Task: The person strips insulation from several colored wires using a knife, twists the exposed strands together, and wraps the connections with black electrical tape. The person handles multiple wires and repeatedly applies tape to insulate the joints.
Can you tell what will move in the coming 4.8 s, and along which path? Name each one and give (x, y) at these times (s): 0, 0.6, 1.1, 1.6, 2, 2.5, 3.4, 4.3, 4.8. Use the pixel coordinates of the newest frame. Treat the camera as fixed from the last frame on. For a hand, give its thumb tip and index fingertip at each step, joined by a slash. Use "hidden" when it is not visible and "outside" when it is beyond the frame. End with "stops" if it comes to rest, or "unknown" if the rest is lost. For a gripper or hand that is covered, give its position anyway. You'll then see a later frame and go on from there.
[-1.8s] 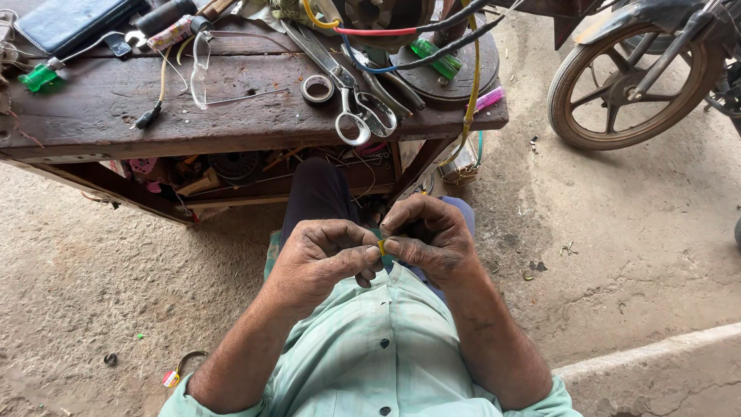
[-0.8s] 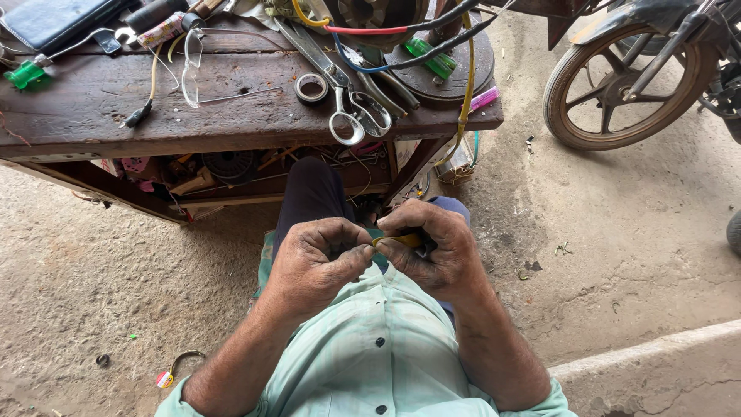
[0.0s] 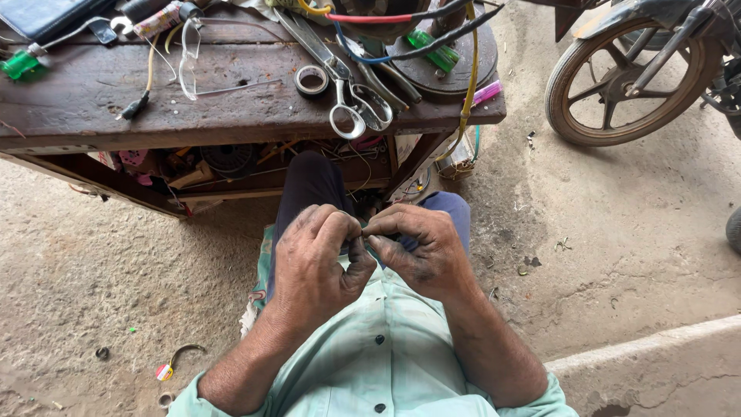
black tape strip: (364, 235) (367, 243) (350, 229) (361, 244) (355, 225) (358, 210) (358, 173) outside outside
yellow tape backing strip: (365, 235) (369, 243) (347, 228) (360, 243) (360, 229) (413, 200) (499, 179) stops
yellow wire spliced to a white lead: (313, 8) (313, 8) (313, 8) (313, 8) (313, 8) (313, 8) (313, 8) outside outside
left hand: (362, 243)/(352, 235) (359, 250)/(356, 244) (343, 239)/(341, 233) (354, 256)/(347, 250) (351, 248)/(347, 224) (325, 215)/(332, 213) (351, 176)/(348, 161) outside outside
right hand: (373, 243)/(369, 233) (374, 243)/(371, 240) (366, 236)/(359, 228) (369, 245)/(365, 241) (373, 232)/(367, 230) (446, 195)/(444, 197) (361, 197)/(356, 173) outside outside

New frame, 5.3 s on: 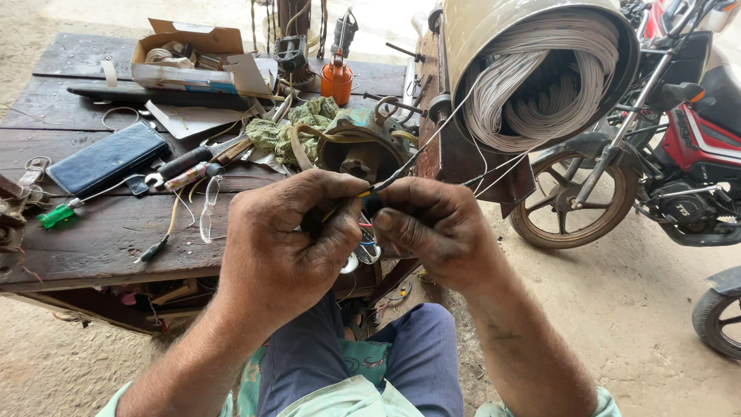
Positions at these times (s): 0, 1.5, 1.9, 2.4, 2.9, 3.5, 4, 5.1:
black tape strip: (372, 203) (373, 154) (368, 151) (336, 107) (354, 151) (416, 165) (362, 96) (410, 165)
yellow wire spliced to a white lead: (367, 192) (362, 173) (358, 168) (359, 173) (343, 170) (353, 174) (352, 165) (360, 161)
left hand: (355, 211)/(361, 189) (352, 169)/(370, 159) (345, 157)/(361, 154) (353, 175)/(342, 164) (346, 165)/(349, 155) (354, 173)/(347, 165) (363, 164)/(363, 133) (363, 160)/(366, 152)
right hand: (388, 223)/(375, 210) (365, 108)/(373, 91) (360, 177)/(359, 158) (366, 90)/(363, 88) (378, 132)/(338, 65) (387, 134)/(377, 117) (382, 121)/(359, 72) (392, 151)/(383, 128)

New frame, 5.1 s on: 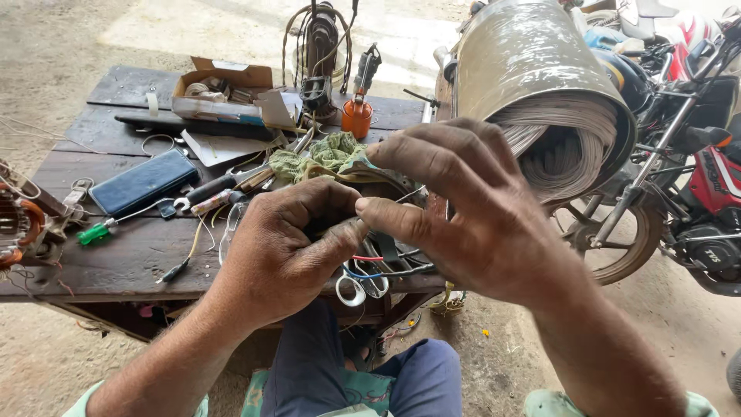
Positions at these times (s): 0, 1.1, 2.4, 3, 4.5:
black tape strip: (399, 237) (376, 193) (366, 189) (413, 195) (387, 174)
yellow wire spliced to a white lead: (361, 217) hidden (369, 210) (383, 208) hidden
left hand: (359, 226)/(364, 216) (376, 240)/(375, 208) (371, 224)/(373, 197) (377, 226)/(372, 209) (383, 214)/(385, 188)
right hand: (385, 221)/(376, 206) (369, 175)/(365, 164) (389, 201)/(363, 141) (395, 177)/(397, 169) (383, 164)/(393, 159)

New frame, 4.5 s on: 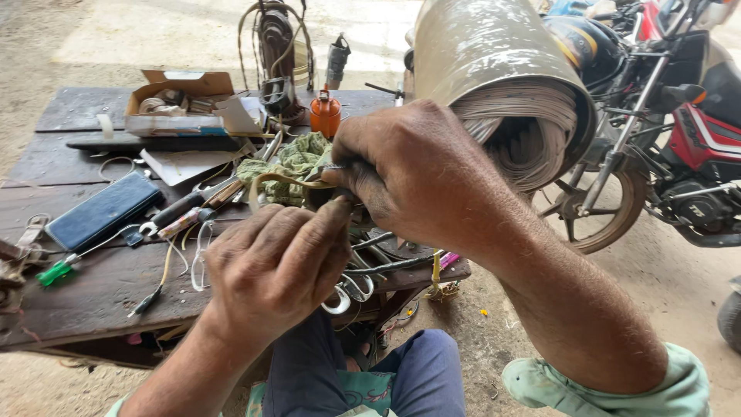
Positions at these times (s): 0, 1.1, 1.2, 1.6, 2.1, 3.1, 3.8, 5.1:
black tape strip: (342, 185) (349, 191) (357, 189) (355, 191) (353, 193) (362, 183) hidden (382, 215)
yellow wire spliced to a white lead: hidden hidden hidden (336, 217) hidden hidden (353, 199) (353, 207)
left hand: (342, 228)/(338, 202) (346, 223)/(340, 202) (350, 226)/(348, 196) (344, 228)/(357, 215) (343, 220)/(342, 198) (349, 214)/(349, 190) (343, 206)/(354, 198) (364, 215)/(374, 205)
right hand: (335, 176)/(346, 168) (349, 171)/(357, 164) (349, 175)/(349, 162) (350, 205)/(344, 197) (354, 174)/(356, 161) (367, 146)/(370, 151) (377, 222)/(366, 209) (391, 190)/(374, 172)

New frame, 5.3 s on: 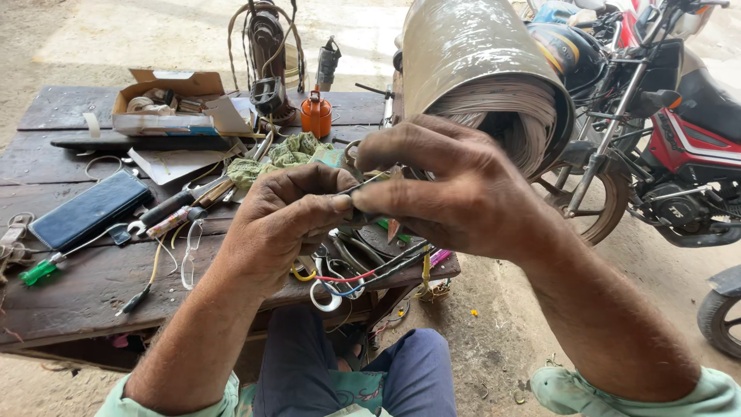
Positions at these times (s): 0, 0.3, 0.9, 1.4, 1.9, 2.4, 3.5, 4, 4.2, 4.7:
black tape strip: (357, 203) (364, 190) (361, 189) (359, 189) (363, 226) (355, 201) (355, 213) (348, 199) (347, 204) (345, 218)
yellow wire spliced to a white lead: (340, 195) (341, 210) (334, 196) (332, 192) (310, 236) (315, 235) (334, 222) (321, 239) (318, 239) (329, 224)
left hand: (340, 201)/(353, 190) (353, 212)/(350, 192) (352, 204)/(350, 189) (352, 208)/(363, 191) (369, 275)/(369, 260) (330, 185)/(329, 188) (360, 237)/(369, 223) (323, 194)/(327, 192) (326, 192)/(337, 192) (337, 209)/(332, 195)
right hand: (368, 214)/(362, 196) (350, 170)/(356, 164) (367, 200)/(350, 168) (362, 186)/(366, 169) (366, 189)/(364, 166) (378, 214)/(356, 183) (368, 213)/(363, 188) (369, 221)/(360, 192) (371, 229)/(346, 197) (367, 226)/(359, 199)

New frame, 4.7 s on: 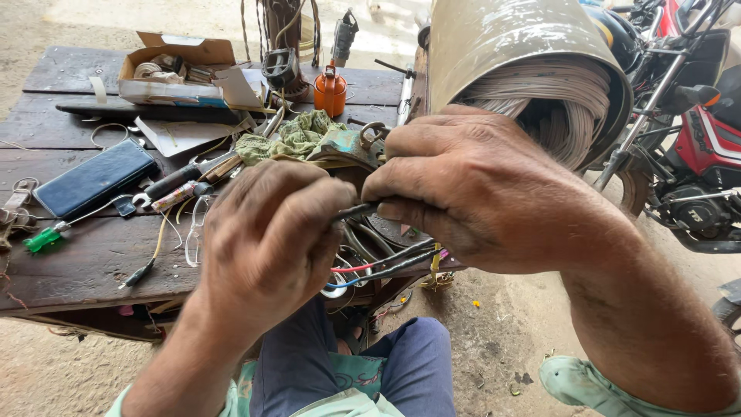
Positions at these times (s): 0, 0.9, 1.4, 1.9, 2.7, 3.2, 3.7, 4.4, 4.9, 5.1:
black tape strip: (357, 211) (362, 209) (357, 213) (351, 217) (349, 207) (348, 199) (358, 207) (371, 199) (380, 194) (380, 194)
yellow wire spliced to a white lead: (338, 217) (350, 216) (324, 235) (322, 227) (338, 216) (317, 236) (339, 215) (327, 231) (334, 211) (334, 211)
left hand: (348, 200)/(344, 186) (362, 235)/(344, 227) (340, 191)/(347, 188) (338, 231)/(331, 195) (355, 230)/(353, 219) (331, 191)/(332, 189) (347, 208)/(354, 201) (338, 218)/(331, 202) (282, 262)/(276, 245) (302, 264)/(297, 248)
right hand: (380, 222)/(374, 191) (379, 216)/(371, 186) (381, 226)/(350, 198) (376, 232)/(368, 200) (360, 210)/(356, 185) (362, 214)/(356, 182) (373, 224)/(350, 190) (350, 223)/(349, 196) (377, 326)/(387, 308) (349, 343)/(352, 321)

